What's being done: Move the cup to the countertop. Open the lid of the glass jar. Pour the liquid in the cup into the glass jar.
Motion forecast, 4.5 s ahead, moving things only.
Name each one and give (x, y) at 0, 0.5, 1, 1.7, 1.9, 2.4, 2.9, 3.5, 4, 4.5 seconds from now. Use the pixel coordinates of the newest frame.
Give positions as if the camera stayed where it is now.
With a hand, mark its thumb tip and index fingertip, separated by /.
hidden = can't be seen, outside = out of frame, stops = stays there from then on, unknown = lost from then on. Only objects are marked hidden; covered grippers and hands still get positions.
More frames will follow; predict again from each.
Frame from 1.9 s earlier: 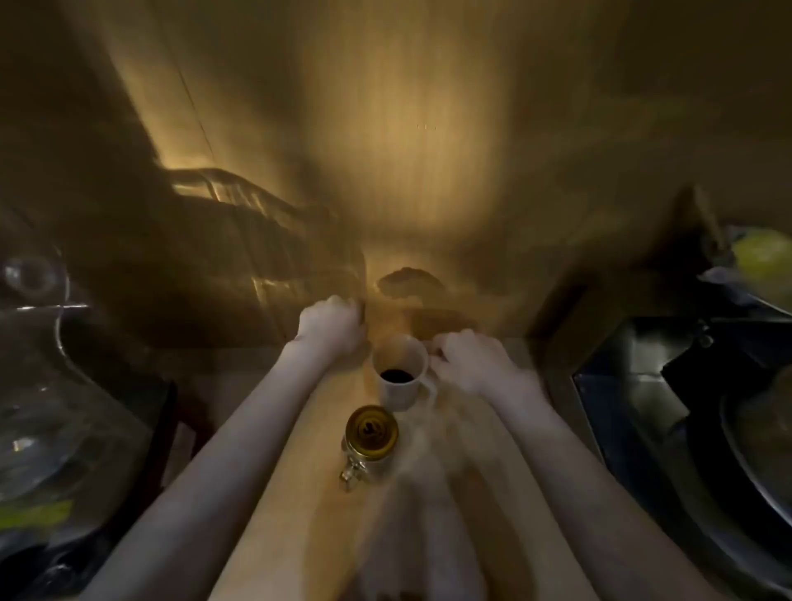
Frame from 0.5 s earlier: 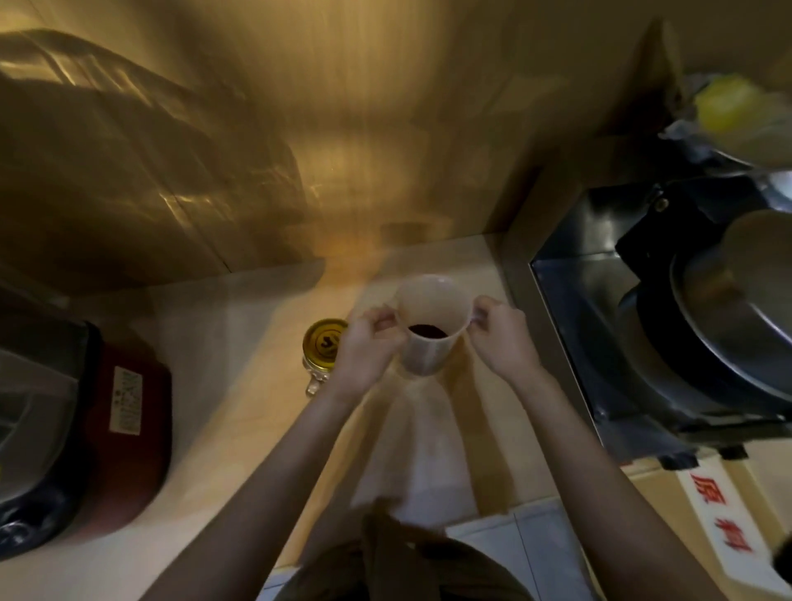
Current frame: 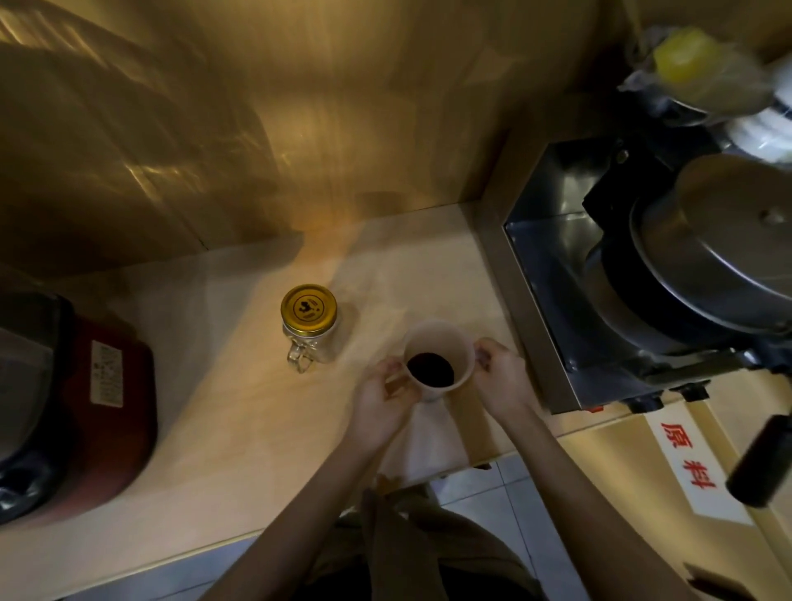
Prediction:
translucent plastic measuring cup: (437, 359) (435, 363) (429, 366) (429, 366) (429, 366) (429, 366) (429, 366) (429, 366) (434, 363) (416, 355)
gold metal jar lid: (308, 309) (308, 309) (308, 309) (305, 307) (321, 275) (358, 286) (360, 302) stops
left hand: (421, 386)/(423, 366) (421, 382)/(417, 348) (309, 350)/(303, 332) (336, 339)/(294, 304) (335, 343)/(293, 306) (336, 344)/(292, 302) (337, 346)/(295, 308) (338, 344)/(296, 307) (338, 344)/(296, 305) (337, 343)/(272, 309)
right hand: (479, 363)/(474, 366) (484, 359)/(468, 366) (361, 315)/(354, 289) (288, 329)/(300, 278) (309, 295)/(315, 260) (358, 307)/(360, 268) (367, 323)/(354, 279) (394, 272)/(387, 272) (457, 347)/(456, 350) (446, 337)/(449, 361)

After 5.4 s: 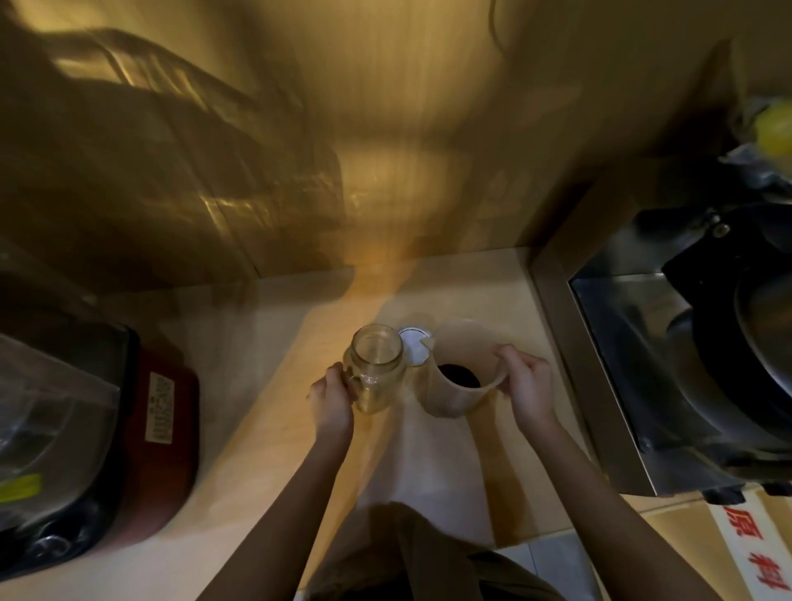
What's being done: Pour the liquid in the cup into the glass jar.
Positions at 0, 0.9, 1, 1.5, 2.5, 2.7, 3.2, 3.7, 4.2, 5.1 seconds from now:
translucent plastic measuring cup: (462, 367) (451, 268) (456, 273) (461, 246) (474, 208) (476, 210) (476, 219) (479, 215) (481, 208) (479, 199)
glass jar with handle: (374, 368) (366, 372) (372, 373) (391, 360) (409, 321) (416, 322) (415, 324) (416, 325) (419, 318) (418, 316)
left hand: (336, 366)/(353, 390) (302, 342)/(313, 382) (308, 341)/(318, 387) (340, 306)/(339, 357) (356, 267)/(346, 332) (365, 264)/(356, 328) (365, 267)/(354, 331) (365, 269)/(364, 330) (369, 264)/(379, 317) (363, 262)/(375, 312)
right hand: (493, 347)/(496, 372) (452, 169)/(518, 203) (446, 171)/(517, 202) (453, 153)/(501, 201) (459, 108)/(490, 158) (462, 107)/(495, 157) (453, 117)/(499, 166) (455, 123)/(501, 174) (449, 117)/(498, 166) (434, 110)/(489, 161)

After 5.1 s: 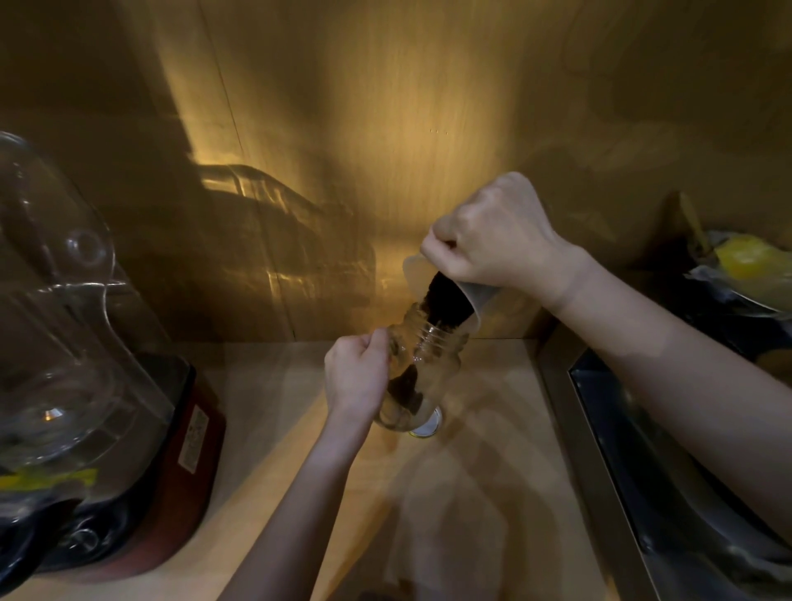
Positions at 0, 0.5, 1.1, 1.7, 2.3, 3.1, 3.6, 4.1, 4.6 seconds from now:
translucent plastic measuring cup: (460, 280) (456, 271) (458, 252) (458, 245) (458, 240) (457, 235) (458, 229) (458, 223) (459, 222)
glass jar with handle: (420, 369) (417, 360) (418, 350) (417, 348) (415, 351) (415, 349) (416, 348) stops
left hand: (382, 323)/(386, 362) (379, 311)/(387, 349) (377, 303)/(383, 341) (376, 298)/(382, 340) (377, 304)/(381, 342) (377, 303)/(383, 338) (377, 303)/(382, 334) stops
right hand: (436, 225)/(471, 258) (434, 213)/(472, 247) (429, 194)/(469, 229) (432, 190)/(468, 223) (422, 189)/(466, 227) (418, 186)/(462, 221) stops

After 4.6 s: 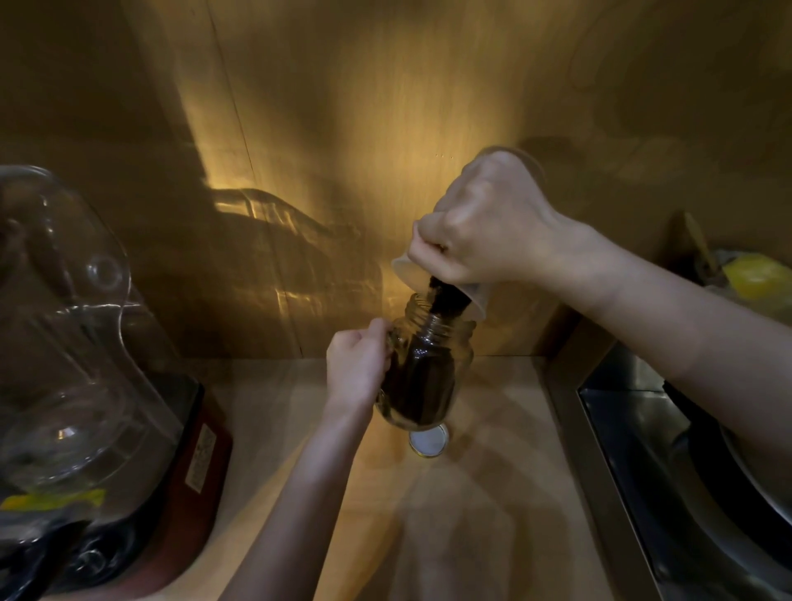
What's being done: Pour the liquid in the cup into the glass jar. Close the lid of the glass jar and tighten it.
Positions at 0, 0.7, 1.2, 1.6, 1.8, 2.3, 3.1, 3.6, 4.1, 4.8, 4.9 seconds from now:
translucent plastic measuring cup: (464, 248) (466, 228) (467, 223) (470, 213) (470, 217) (467, 216) (453, 299) (427, 368) (391, 369) (390, 380) (390, 380)
glass jar with handle: (424, 366) (422, 360) (424, 358) (426, 358) (426, 358) (426, 358) (410, 395) (365, 437) (376, 453) (383, 471) (385, 469)
left hand: (388, 321)/(391, 352) (385, 317)/(391, 347) (388, 316)/(391, 345) (389, 315)/(395, 344) (390, 315)/(395, 344) (392, 313)/(396, 344) (365, 349)/(377, 380) (320, 427)/(328, 439) (342, 447)/(347, 461) (351, 452)/(364, 473) (353, 454)/(366, 475)
right hand: (425, 215)/(467, 244) (419, 218)/(460, 247) (420, 214)/(466, 243) (419, 209)/(469, 240) (415, 227)/(446, 245) (419, 214)/(471, 247) (482, 239)/(498, 282) (457, 345)/(454, 356) (421, 355)/(419, 376) (437, 383)/(427, 396) (435, 411)/(433, 408)

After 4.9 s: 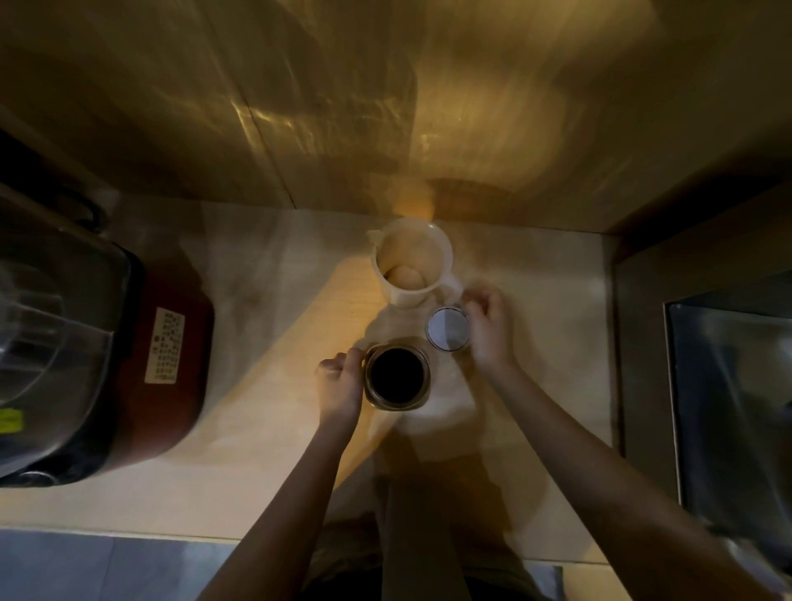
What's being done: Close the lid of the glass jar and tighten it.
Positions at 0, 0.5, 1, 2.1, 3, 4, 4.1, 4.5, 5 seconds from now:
glass jar with handle: (396, 375) (399, 375) (398, 370) (381, 376) (380, 380) (385, 377) (385, 377) (382, 375) (392, 379)
gold metal jar lid: (449, 327) (448, 335) (456, 364) (392, 370) (391, 370) (395, 371) (395, 371) (394, 366) (402, 371)
left hand: (357, 350)/(372, 376) (347, 346)/(359, 336) (411, 415)/(389, 333) (418, 417)/(387, 331) (416, 423)/(387, 334) (415, 415)/(381, 331) (416, 417)/(381, 331) (415, 418)/(384, 332) (417, 420)/(389, 334)
right hand: (465, 304)/(463, 298) (431, 358)/(462, 302) (439, 409)/(442, 312) (379, 405)/(398, 345) (380, 402)/(396, 344) (399, 415)/(376, 340) (399, 413)/(378, 340) (359, 400)/(412, 340) (416, 418)/(402, 333)

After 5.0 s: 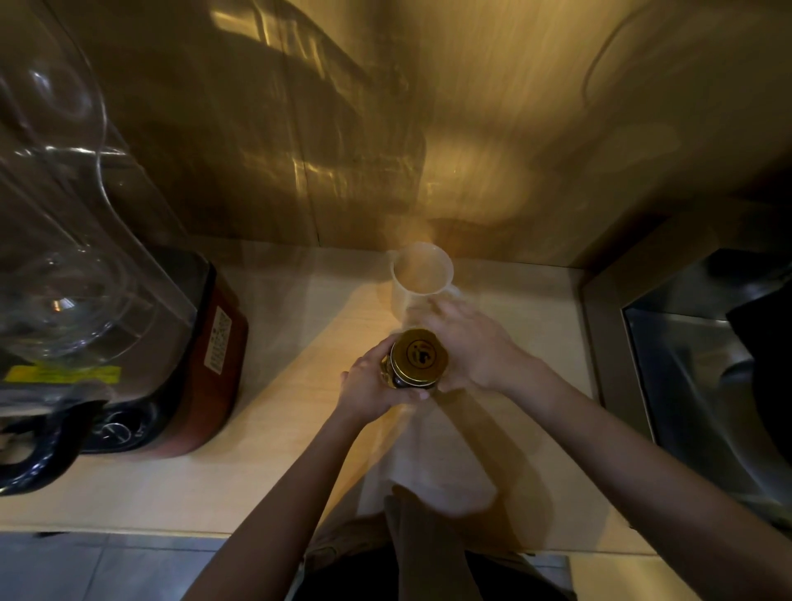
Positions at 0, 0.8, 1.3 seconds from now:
right hand: (432, 390)/(417, 324) (419, 390)/(392, 315) (408, 372)/(433, 338)

